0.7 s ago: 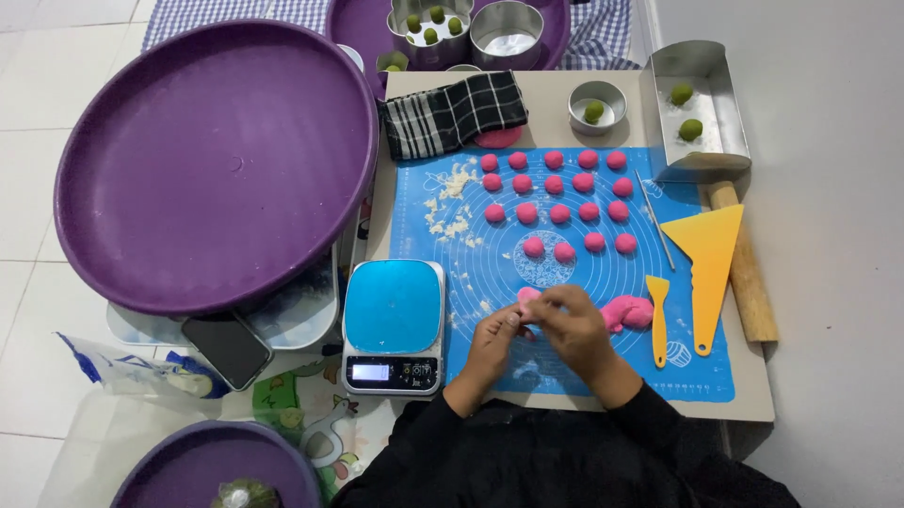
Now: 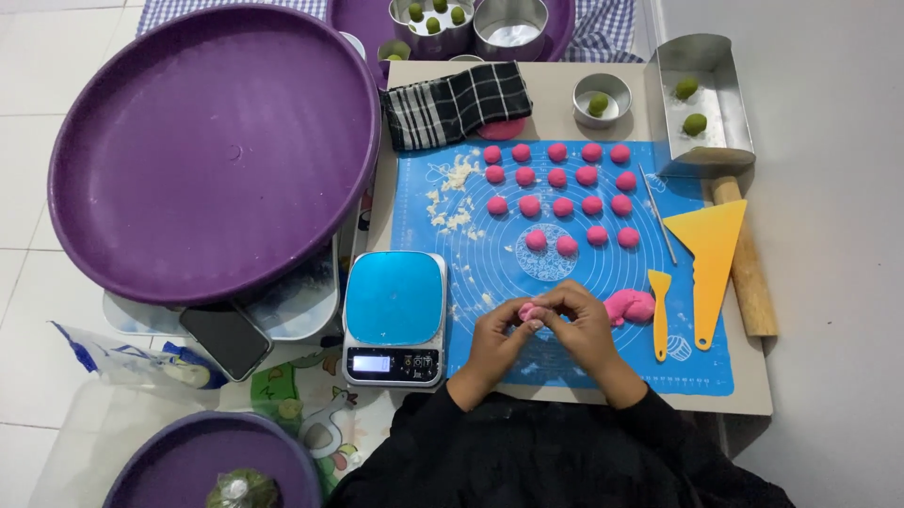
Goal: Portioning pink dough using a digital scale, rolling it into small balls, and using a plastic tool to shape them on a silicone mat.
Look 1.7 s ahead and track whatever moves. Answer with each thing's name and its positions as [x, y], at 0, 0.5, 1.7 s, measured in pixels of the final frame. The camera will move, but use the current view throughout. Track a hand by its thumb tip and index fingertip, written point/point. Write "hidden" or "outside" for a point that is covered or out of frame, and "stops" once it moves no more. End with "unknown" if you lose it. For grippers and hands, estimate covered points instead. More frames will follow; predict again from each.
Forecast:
left hand: [543, 326]/[540, 305] [523, 310]/[533, 301] [523, 325]/[524, 286]
right hand: [528, 312]/[532, 302] [532, 321]/[529, 308] [525, 321]/[519, 315]

